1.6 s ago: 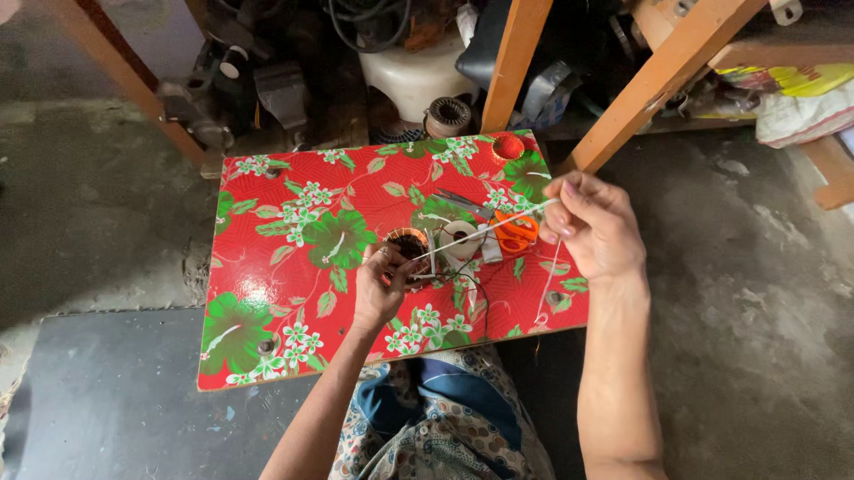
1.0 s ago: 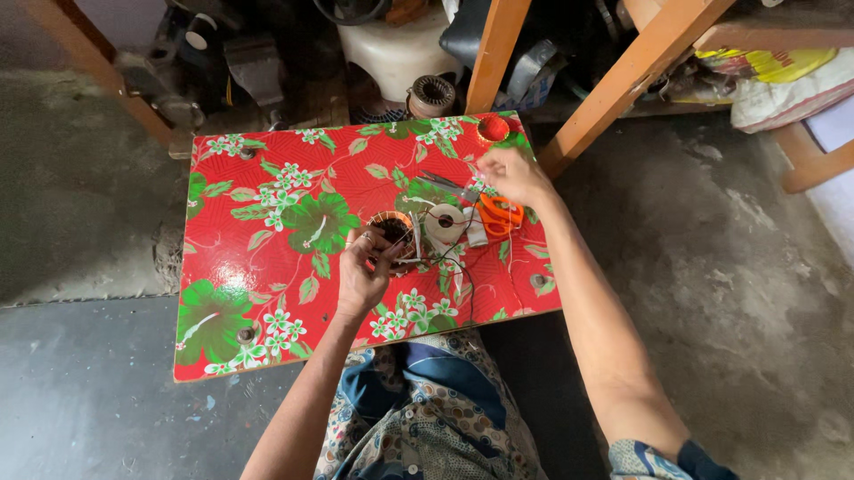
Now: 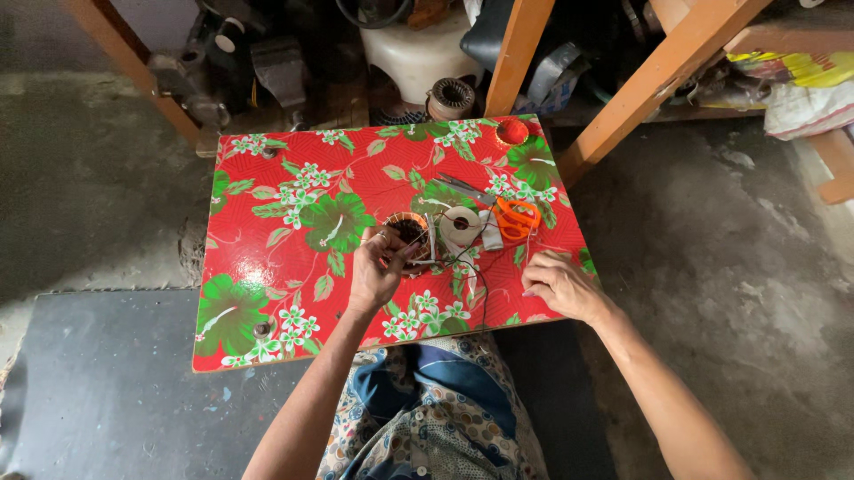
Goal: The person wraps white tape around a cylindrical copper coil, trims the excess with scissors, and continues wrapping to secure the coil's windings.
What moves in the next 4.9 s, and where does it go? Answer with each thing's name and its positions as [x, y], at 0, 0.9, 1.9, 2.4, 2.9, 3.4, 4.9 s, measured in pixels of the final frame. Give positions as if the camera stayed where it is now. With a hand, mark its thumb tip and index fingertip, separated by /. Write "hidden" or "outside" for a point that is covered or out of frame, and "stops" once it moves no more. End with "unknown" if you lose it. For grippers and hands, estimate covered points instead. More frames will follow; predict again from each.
white binding tape strip: [478, 240] [433, 264] [425, 256] [425, 259] [424, 257] [430, 256] [442, 257]
left hand: [413, 249]/[403, 252] [411, 238]/[405, 244] [407, 218]/[400, 225] [408, 224]/[399, 229] [418, 244]/[411, 242] stops
right hand: [527, 293]/[533, 288] [443, 283]/[444, 281] [429, 257]/[434, 258] [430, 258]/[434, 257] [426, 263]/[433, 263] [433, 265]/[435, 262] [433, 235]/[413, 224]

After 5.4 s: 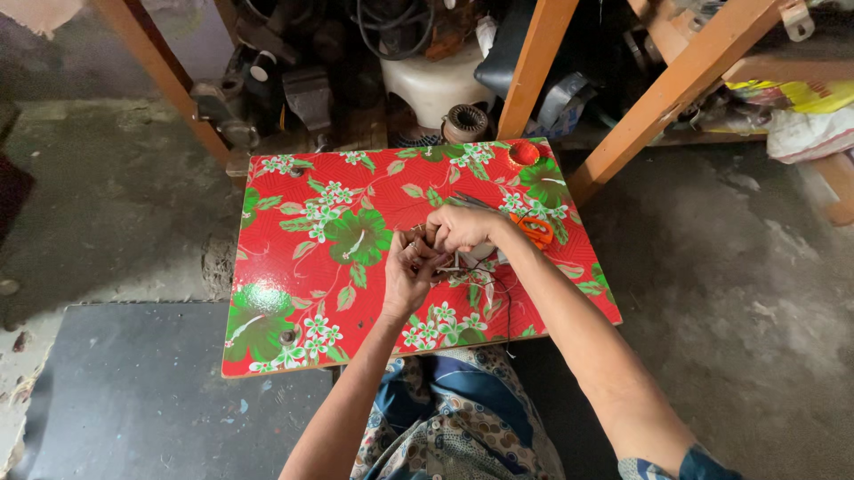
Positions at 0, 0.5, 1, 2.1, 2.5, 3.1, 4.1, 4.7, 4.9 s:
white binding tape strip: [456, 269] [456, 269] [456, 268] [450, 243] [482, 211] [553, 207] [458, 233] [450, 248] [448, 251]
right hand: [449, 252]/[434, 244] [452, 249]/[436, 257] [456, 249]/[438, 258] [442, 207]/[447, 211] [558, 143]/[553, 150] [722, 168]/[722, 158] [475, 228]/[473, 231] [452, 249]/[454, 257] [450, 251]/[453, 256]

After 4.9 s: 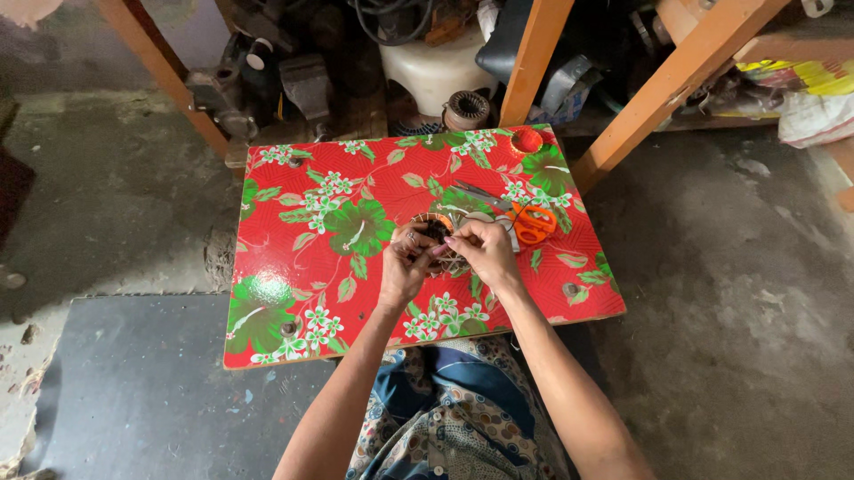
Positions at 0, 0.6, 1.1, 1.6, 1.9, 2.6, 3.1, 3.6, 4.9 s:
white binding tape strip: [448, 241] [453, 269] [458, 282] [567, 293] [476, 258] [454, 243] [448, 245] [455, 244] [457, 264]
left hand: [438, 250]/[436, 249] [443, 248]/[437, 246] [444, 248]/[437, 248] [445, 252]/[437, 252] [445, 252]/[436, 251] [444, 252]/[439, 251] [453, 270]/[443, 243] stops
right hand: [451, 242]/[454, 247] [449, 280]/[465, 277] [464, 306]/[477, 313] [730, 366]/[723, 352] [504, 247]/[524, 219] [467, 231]/[463, 238] [443, 214]/[447, 223] [453, 227]/[463, 226] [468, 287]/[472, 284]

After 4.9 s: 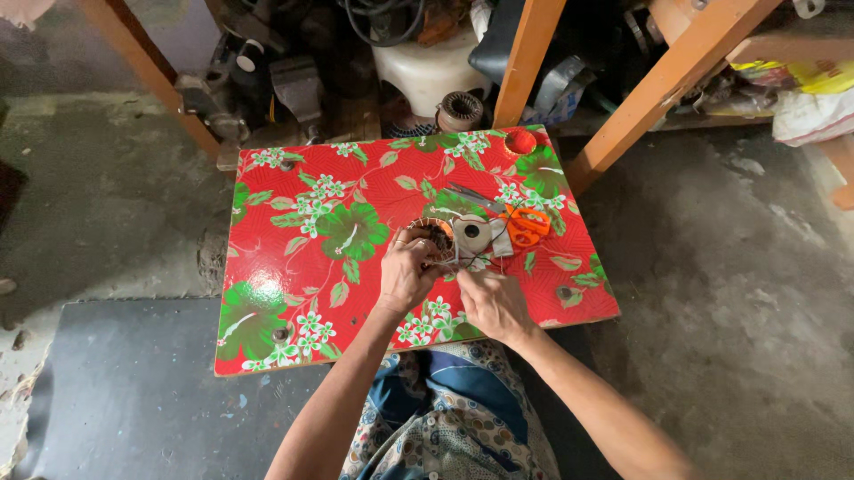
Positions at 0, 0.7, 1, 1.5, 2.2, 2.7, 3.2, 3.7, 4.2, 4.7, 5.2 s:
white binding tape strip: [450, 264] [442, 255] [441, 261] [449, 271] [446, 260] [446, 263] [451, 270] [446, 256] [447, 250] [461, 231] [462, 256]
right hand: [461, 286]/[465, 284] [438, 234]/[453, 232] [451, 255]/[461, 261] [463, 293]/[459, 292] [446, 229]/[463, 238] [462, 274]/[469, 283] [458, 287]/[464, 296] [444, 233]/[456, 232] [445, 238]/[454, 234] [478, 208]/[484, 203] [482, 250]/[492, 224]

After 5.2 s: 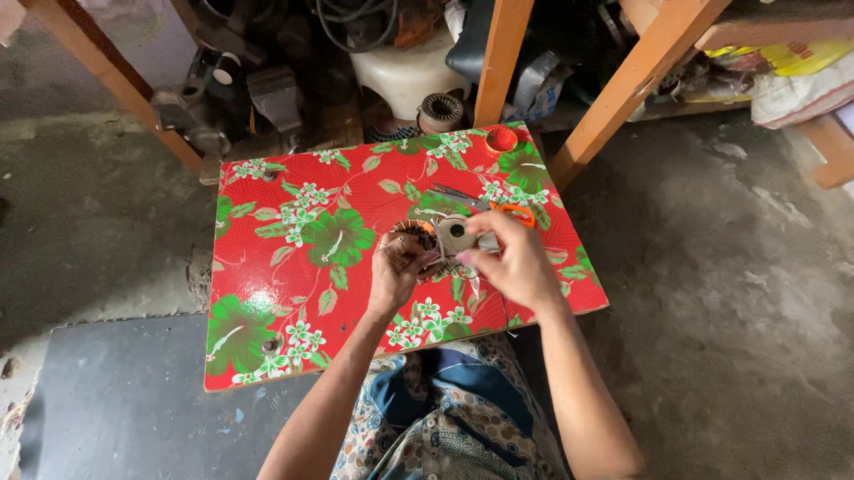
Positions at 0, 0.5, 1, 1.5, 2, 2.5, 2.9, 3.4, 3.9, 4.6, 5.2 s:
white binding tape strip: [444, 259] [428, 257] [426, 260] [427, 261] [420, 265] [415, 265] [424, 267] [417, 263] stops
left hand: [432, 258]/[422, 256] [427, 260]/[420, 258] [426, 279]/[416, 250] [414, 272]/[420, 262] [406, 244]/[406, 246] [418, 252]/[412, 262] [415, 261]/[417, 259] [413, 253]/[411, 260] [411, 252]/[415, 256] [412, 252]/[417, 254] [412, 261]/[414, 256]
right hand: [464, 252]/[473, 225] [433, 261]/[431, 256] [436, 255]/[440, 256] [434, 255]/[440, 257] [429, 252]/[436, 253] [414, 272]/[413, 272] [415, 294]/[419, 291] [430, 261]/[428, 261] [430, 260]/[424, 255] [426, 249]/[424, 249] [426, 247]/[423, 244]

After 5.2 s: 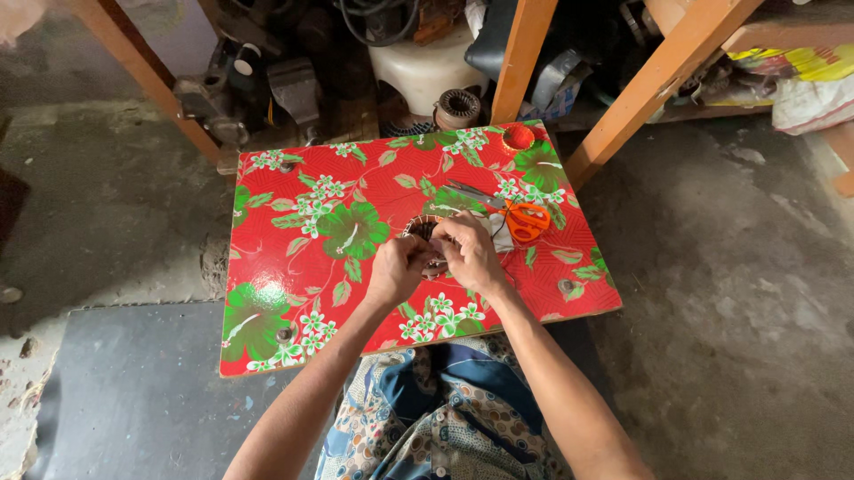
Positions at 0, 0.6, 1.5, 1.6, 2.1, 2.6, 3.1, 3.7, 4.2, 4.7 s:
right hand: [442, 242]/[439, 239] [439, 257]/[439, 252] [442, 257]/[447, 239] [441, 259]/[442, 242] [437, 255]/[431, 245] [436, 250]/[441, 251] [440, 247]/[441, 249] [456, 259]/[451, 254] [443, 249]/[441, 247] [441, 244]/[440, 244]

